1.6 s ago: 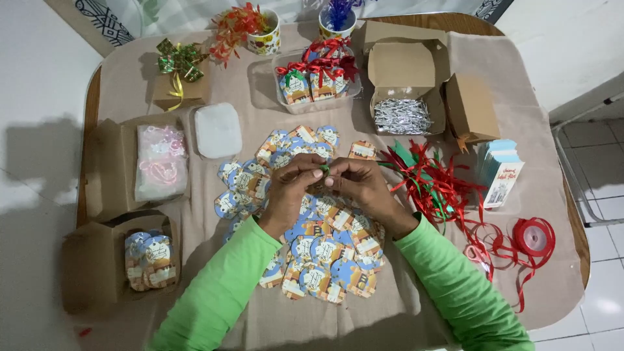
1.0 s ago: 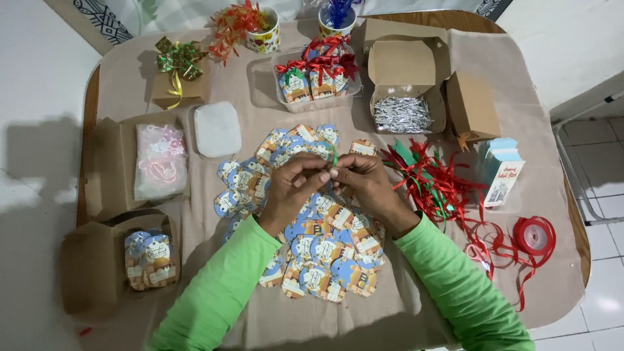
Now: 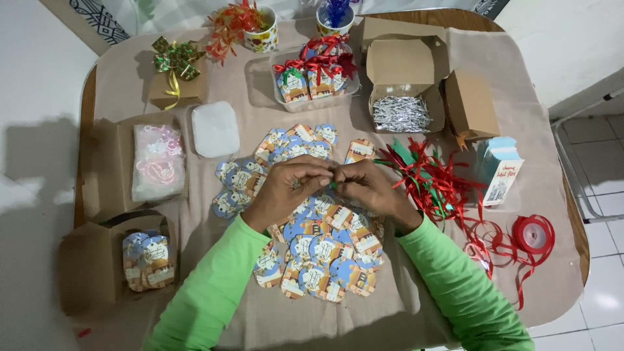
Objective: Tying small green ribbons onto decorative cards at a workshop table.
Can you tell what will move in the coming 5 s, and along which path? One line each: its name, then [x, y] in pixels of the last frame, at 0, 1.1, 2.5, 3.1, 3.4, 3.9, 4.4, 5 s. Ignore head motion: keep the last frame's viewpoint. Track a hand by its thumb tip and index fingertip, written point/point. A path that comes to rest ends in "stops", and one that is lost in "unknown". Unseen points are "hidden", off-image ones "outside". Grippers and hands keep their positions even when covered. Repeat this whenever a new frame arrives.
small green ribbon: [332, 181] [328, 195] [326, 198] [325, 204] [326, 208] [329, 207] [331, 189] [329, 179]
left hand: [325, 177]/[334, 175] [328, 195]/[326, 195] [324, 199]/[323, 204] [324, 203]/[320, 209] [324, 211]/[323, 213] [324, 207]/[327, 204] [328, 181]/[331, 182] [322, 170]/[323, 169]
right hand: [337, 187]/[345, 196] [332, 197]/[341, 203] [333, 193]/[333, 199] [327, 206]/[329, 208] [329, 207]/[329, 207] [336, 212]/[332, 208] [334, 191]/[332, 192] [333, 175]/[333, 176]

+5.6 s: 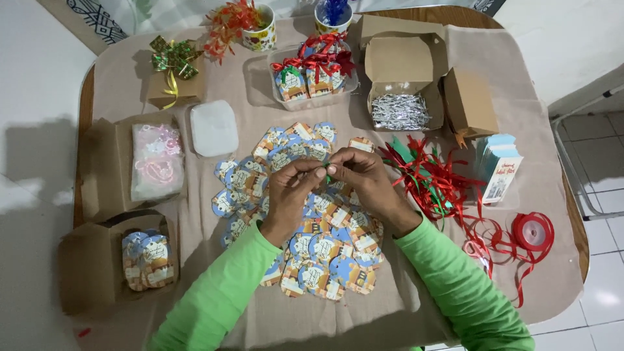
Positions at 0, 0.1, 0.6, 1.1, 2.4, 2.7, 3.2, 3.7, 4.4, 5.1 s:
small green ribbon: [328, 173] [326, 168] [323, 165] [326, 171] [327, 183] [331, 190] [338, 199] [325, 174] [328, 174] [331, 186]
left hand: [322, 168]/[324, 165] [327, 173]/[329, 166] [321, 173]/[318, 162] [325, 176]/[319, 151] [325, 191]/[327, 151] [329, 196]/[333, 153] [329, 201]/[335, 152] [323, 184]/[319, 141] [324, 184]/[319, 143] [323, 191]/[324, 147]
right hand: [325, 164]/[324, 165] [328, 166]/[328, 166] [323, 179]/[322, 163] [331, 178]/[331, 157] [330, 181]/[328, 178] [328, 183]/[329, 182] [334, 183]/[340, 190] [329, 183]/[330, 184] [334, 183]/[333, 184] [333, 166]/[332, 179]

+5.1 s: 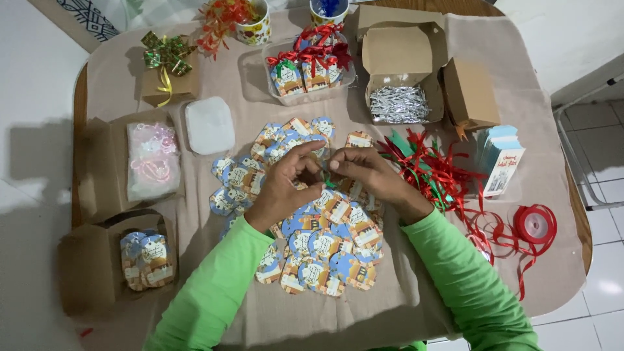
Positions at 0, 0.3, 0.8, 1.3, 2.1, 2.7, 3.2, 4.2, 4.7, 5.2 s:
small green ribbon: [329, 181] [329, 185] [325, 182] [324, 177] [327, 177] [327, 177] [325, 169] [312, 156] [313, 158] [318, 160]
silver twist tie: hidden hidden hidden hidden hidden hidden hidden [376, 110] [312, 164] [314, 165]
left hand: [321, 187]/[321, 142] [321, 188]/[326, 147] [320, 185]/[322, 140] [320, 182]/[317, 136] [322, 177]/[316, 139] [322, 181]/[321, 147] [315, 172]/[316, 147] [304, 160]/[300, 140] [306, 161]/[297, 139] [309, 164]/[302, 140]
right hand: [330, 162]/[330, 175] [327, 171]/[330, 180] [325, 179]/[329, 185] [327, 181]/[328, 176] [331, 183]/[329, 170] [331, 177]/[329, 170] [423, 103]/[419, 105] [380, 111]/[370, 105] [311, 166]/[318, 158] [315, 167]/[323, 154]

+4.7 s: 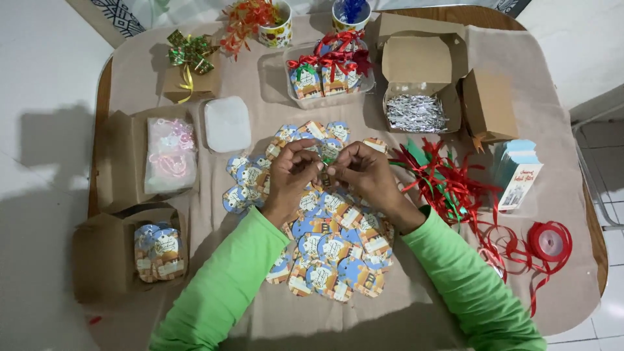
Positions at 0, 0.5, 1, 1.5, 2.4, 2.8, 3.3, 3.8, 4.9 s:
small green ribbon: [328, 161] [333, 164] [329, 174] [330, 181] [331, 178] [330, 172] hidden hidden hidden
left hand: [320, 164]/[313, 142] [323, 167]/[318, 143] [324, 172]/[319, 142] [325, 181]/[329, 146] [324, 178]/[324, 144] [328, 173]/[324, 144] [329, 174]/[328, 147] [325, 173]/[323, 143] [328, 174]/[332, 154]
right hand: [326, 169]/[333, 162] [329, 170]/[338, 157] [324, 174]/[324, 167] [331, 177]/[319, 168] [332, 173]/[325, 169] [335, 167]/[329, 165] [330, 172]/[330, 166] [332, 172]/[328, 166] [333, 173]/[332, 177]

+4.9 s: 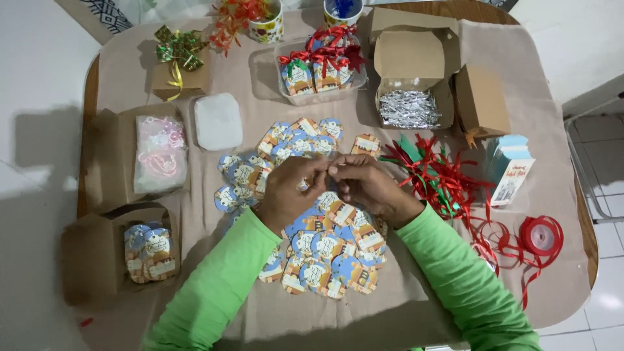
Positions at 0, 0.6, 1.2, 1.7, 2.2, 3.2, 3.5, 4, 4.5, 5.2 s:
small green ribbon: hidden [320, 163] [321, 169] hidden hidden [325, 159] [325, 160] [325, 159] [325, 159] [305, 146]
left hand: [321, 171]/[325, 152] [312, 164]/[305, 140] [317, 170]/[310, 142] [317, 168]/[313, 144] [318, 171]/[320, 144] [321, 167]/[323, 156] [320, 164]/[322, 155] [318, 162]/[323, 157] [318, 160]/[322, 156] [301, 152]/[302, 145]
right hand: [326, 171]/[325, 175] [322, 167]/[322, 164] [321, 173]/[322, 164] [325, 170]/[322, 165] [325, 169]/[323, 166] [328, 162]/[328, 163] [325, 163]/[324, 163] [326, 163]/[322, 163] [327, 163]/[322, 164] [349, 147]/[345, 135]

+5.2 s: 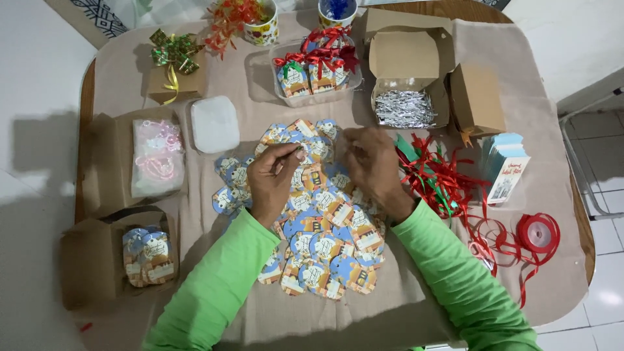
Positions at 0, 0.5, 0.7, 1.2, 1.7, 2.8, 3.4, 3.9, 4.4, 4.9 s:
small green ribbon: [301, 147] [305, 150] [307, 151] [290, 144] [294, 152] [301, 154] [313, 158] [315, 160] [317, 166] [320, 170]
blue and orange decorative card: [315, 177] [315, 177] [317, 183] [329, 149] [326, 159] [316, 169] [319, 172] [320, 178] [323, 193] [324, 197]
left hand: [298, 153]/[299, 146] [300, 155]/[300, 148] [304, 156]/[305, 149] [289, 151]/[288, 144] [290, 154]/[290, 147] [294, 157]/[293, 152] [306, 158]/[308, 153] [307, 161]/[309, 156] [310, 165]/[311, 161] [315, 171]/[315, 166]
right hand: [345, 147]/[341, 136] [323, 179]/[325, 166] [327, 180]/[329, 169] [341, 148]/[336, 141] [343, 159]/[332, 155] [327, 165]/[326, 158] [325, 172]/[321, 160] [330, 175]/[324, 166] [333, 177]/[319, 163] [328, 169]/[321, 165]

